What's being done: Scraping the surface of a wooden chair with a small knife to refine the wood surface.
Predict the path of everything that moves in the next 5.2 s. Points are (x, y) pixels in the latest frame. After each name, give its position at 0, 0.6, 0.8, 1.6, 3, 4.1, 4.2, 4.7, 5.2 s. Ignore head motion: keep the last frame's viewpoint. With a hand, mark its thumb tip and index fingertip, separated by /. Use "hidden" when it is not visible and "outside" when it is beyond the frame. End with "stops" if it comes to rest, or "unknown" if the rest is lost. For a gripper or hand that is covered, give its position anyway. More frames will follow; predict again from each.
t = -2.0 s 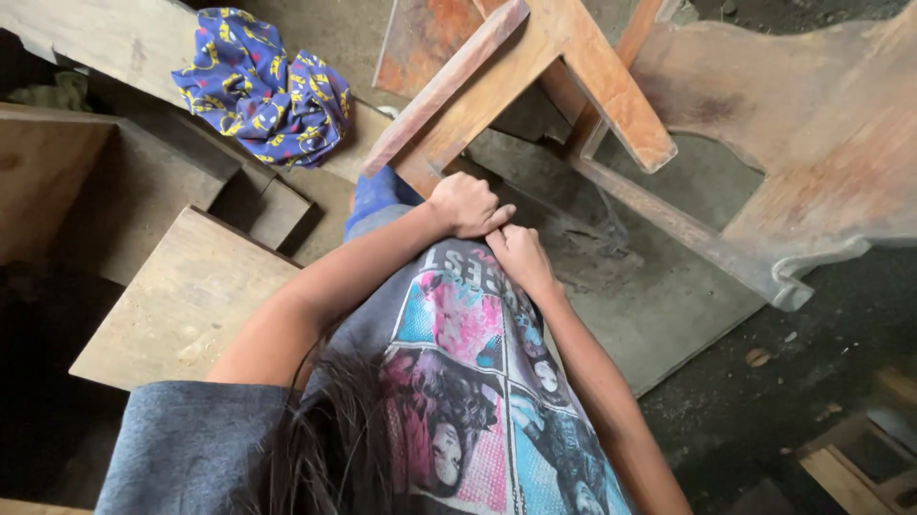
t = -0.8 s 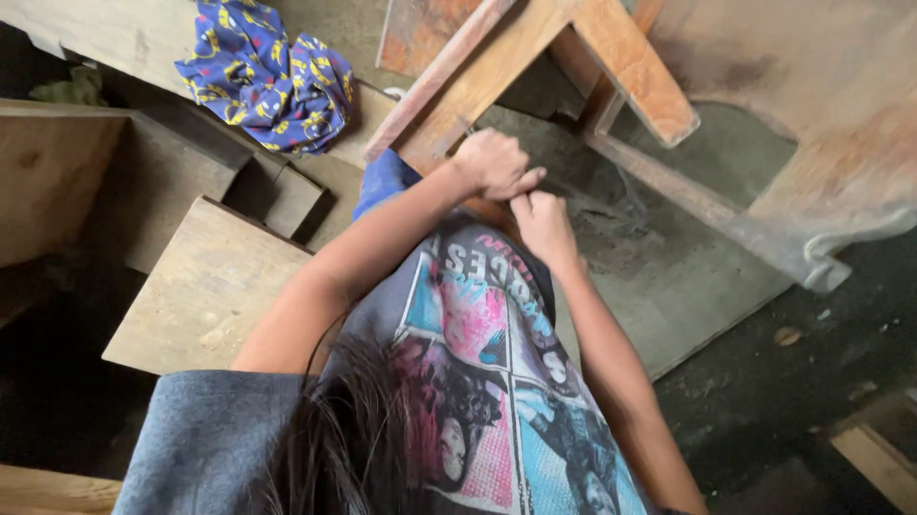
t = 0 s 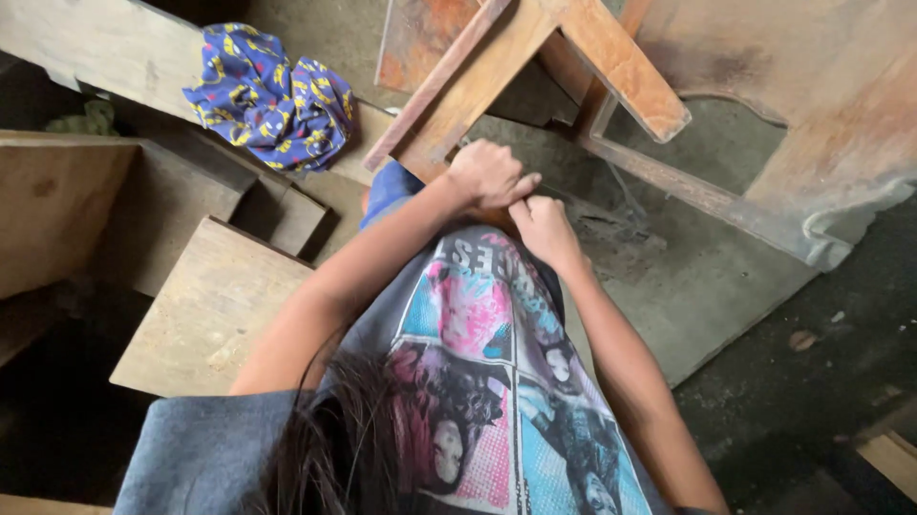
small knife with pale wooden handle: (510, 190) (503, 205) (516, 186) (519, 186) (520, 186) (512, 199) (504, 200) (532, 190) (526, 195)
left hand: (537, 182)/(502, 183) (521, 194)/(488, 196) (542, 173)/(509, 173) (543, 175)/(508, 177) (542, 173)/(506, 176) (524, 184)/(488, 190) (518, 190)/(482, 197) (549, 181)/(514, 181) (544, 187)/(509, 190)
right hand: (512, 196)/(520, 217) (499, 206)/(507, 227) (518, 187)/(525, 208) (517, 190)/(526, 212) (515, 188)/(520, 211) (503, 200)/(507, 221) (500, 203)/(504, 227) (526, 194)/(529, 218) (521, 202)/(524, 223)

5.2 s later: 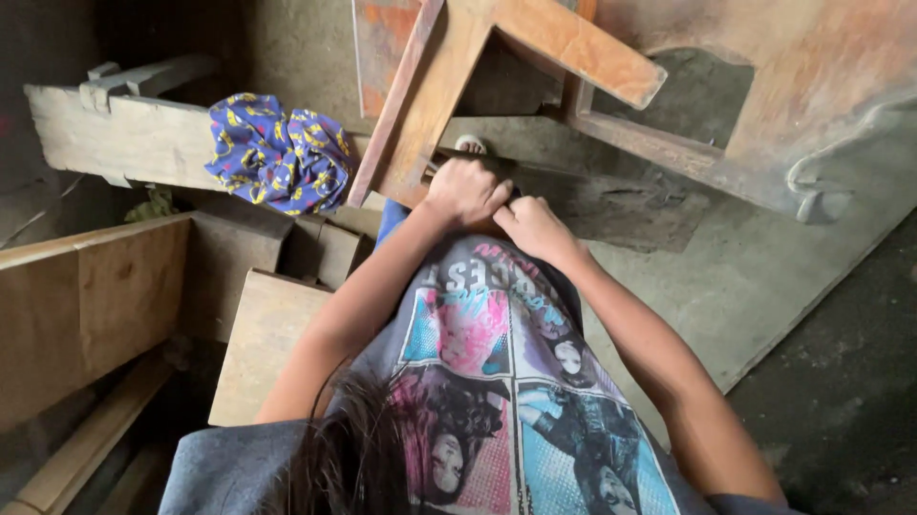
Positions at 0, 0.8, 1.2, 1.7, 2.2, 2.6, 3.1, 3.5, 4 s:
small knife with pale wooden handle: (499, 199) (508, 186) (508, 183) (512, 203) (512, 197) (502, 206) (500, 196) (504, 199) (515, 180)
left hand: (511, 188)/(481, 198) (521, 174)/(490, 182) (531, 167)/(497, 172) (533, 190)/(494, 199) (535, 184)/(498, 191) (515, 195)/(492, 196) (510, 181)/(486, 186) (510, 183)/(491, 186) (522, 162)/(505, 167)
right hand: (494, 207)/(507, 225) (503, 193)/(515, 216) (505, 186)/(515, 211) (505, 198)/(513, 221) (506, 195)/(514, 218) (498, 204)/(508, 223) (499, 197)/(510, 218) (507, 202)/(517, 224) (518, 185)/(526, 208)

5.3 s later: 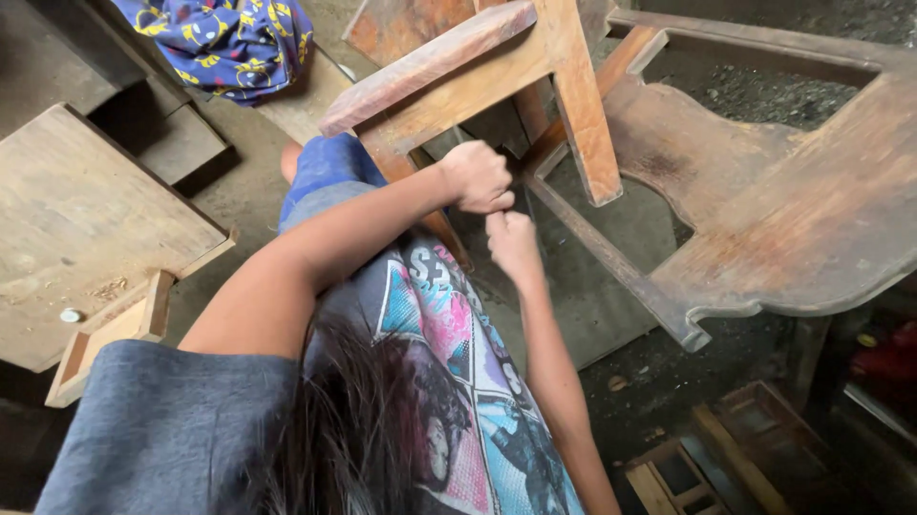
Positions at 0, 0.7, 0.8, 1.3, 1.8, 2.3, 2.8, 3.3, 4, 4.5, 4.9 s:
small knife with pale wooden handle: (496, 207) (492, 206) (498, 196) (493, 200) (480, 191) (493, 154) (464, 163) (455, 199) (460, 196) (486, 176) (487, 174)
orange-brown wooden chair leg frame: (473, 89) (473, 89) (473, 89) (473, 89) (473, 89) (478, 89) (457, 100) (456, 100) (454, 98) stops
left hand: (512, 198)/(487, 189) (506, 196)/(479, 190) (517, 186)/(490, 177) (506, 190)/(483, 182) (511, 174)/(477, 177) (367, 132)/(359, 105) stops
right hand: (494, 212)/(487, 236) (491, 209)/(487, 233) (499, 199)/(496, 225) (489, 207)/(484, 228) (478, 199)/(477, 196) (492, 157)/(483, 170) (451, 157)/(469, 180) (435, 179)/(453, 198) (448, 171)/(458, 199) (471, 159)/(484, 188) (475, 163)/(489, 182)

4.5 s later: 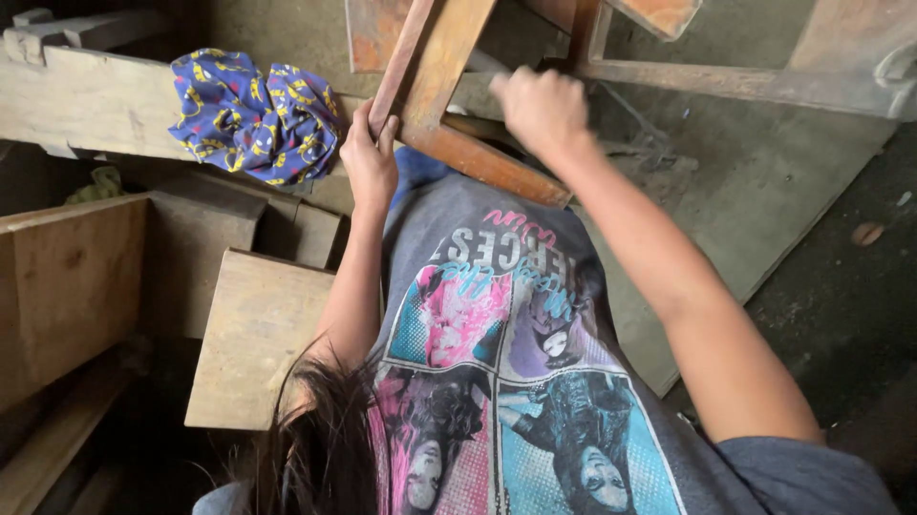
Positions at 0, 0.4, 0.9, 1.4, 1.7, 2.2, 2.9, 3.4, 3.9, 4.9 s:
small knife with pale wooden handle: (519, 86) (520, 83) (510, 121) (505, 113) (503, 110) outside (534, 22) outside outside (491, 71)
orange-brown wooden chair leg frame: (458, 29) (455, 30) (458, 17) (459, 12) (463, 17) (464, 9) (458, 10) (463, 1) outside (483, 8)
left hand: (391, 120)/(375, 102) (391, 118)/(375, 101) (388, 116)/(373, 97) (389, 112)/(377, 99) (391, 116)/(379, 101) (394, 119)/(380, 103) (390, 100)/(370, 75) (391, 83)/(370, 55) (387, 37)/(383, 19) (339, 97)/(349, 73)
right hand: (493, 79)/(527, 99) (499, 81)/(528, 90) (473, 106)/(508, 127) (467, 104)/(501, 117) (486, 94)/(502, 105) outside/(551, 26) outside outside outside (461, 52)/(483, 75)

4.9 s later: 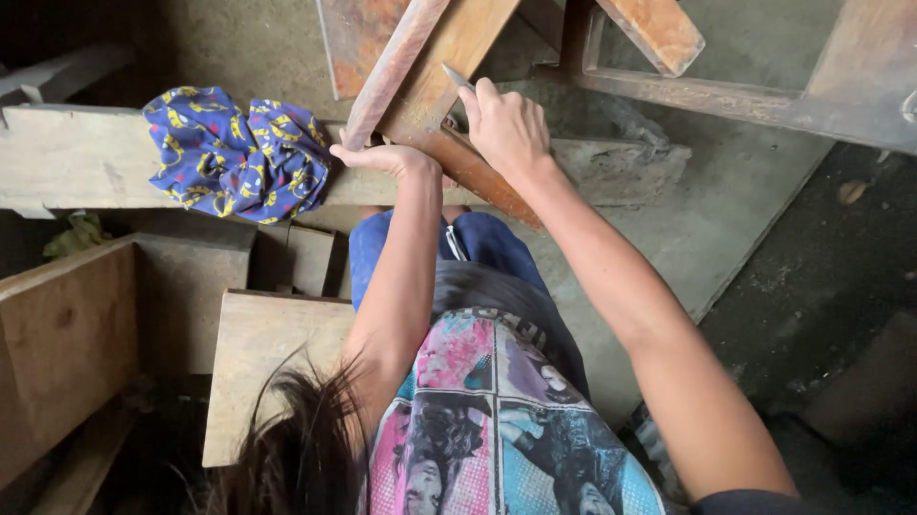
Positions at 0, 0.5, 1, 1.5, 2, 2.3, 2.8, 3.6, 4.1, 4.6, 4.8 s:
small knife with pale wooden handle: (490, 112) (503, 131) (510, 138) (526, 122) (517, 143) (511, 151) (536, 122) (539, 103) (619, 143) (534, 85) (498, 48)
orange-brown wooden chair leg frame: (470, 36) (466, 42) (466, 38) (461, 39) (473, 30) (465, 33) (463, 37) (470, 26) (471, 18) (471, 18) (465, 7)
left hand: (333, 152)/(339, 121) (333, 150)/(340, 119) (334, 151)/(340, 120) (334, 148)/(343, 116) (336, 149)/(345, 111) (336, 138)/(346, 116) (339, 148)/(342, 129) (336, 139)/(357, 118) (542, 35)/outside (359, 168)/(328, 154) (350, 98)/(361, 93)
right hand: (457, 96)/(482, 115) (456, 96)/(489, 121) (459, 110)/(490, 130) (477, 94)/(505, 116) (462, 110)/(492, 135) (454, 120)/(483, 138) (484, 90)/(506, 120) (519, 82)/(526, 117) (631, 92)/(612, 115) (510, 58)/(511, 77) (478, 32)/(489, 35)

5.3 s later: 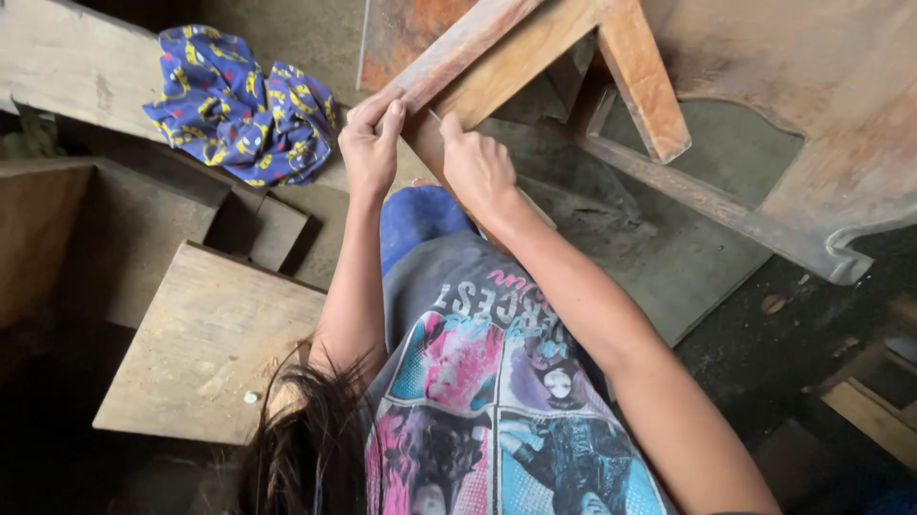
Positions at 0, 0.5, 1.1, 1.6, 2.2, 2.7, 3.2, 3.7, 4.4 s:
small knife with pale wooden handle: (476, 160) (513, 97) (506, 123) (487, 149) (504, 134) (479, 158) (514, 128) (491, 157) (494, 151)
right hand: (463, 136)/(463, 126) (506, 70)/(511, 82) (503, 102)/(505, 93) (478, 132)/(476, 125) (499, 115)/(494, 112) (471, 132)/(472, 131) (494, 110)/(498, 109) (482, 133)/(480, 124) (475, 115)/(479, 122)

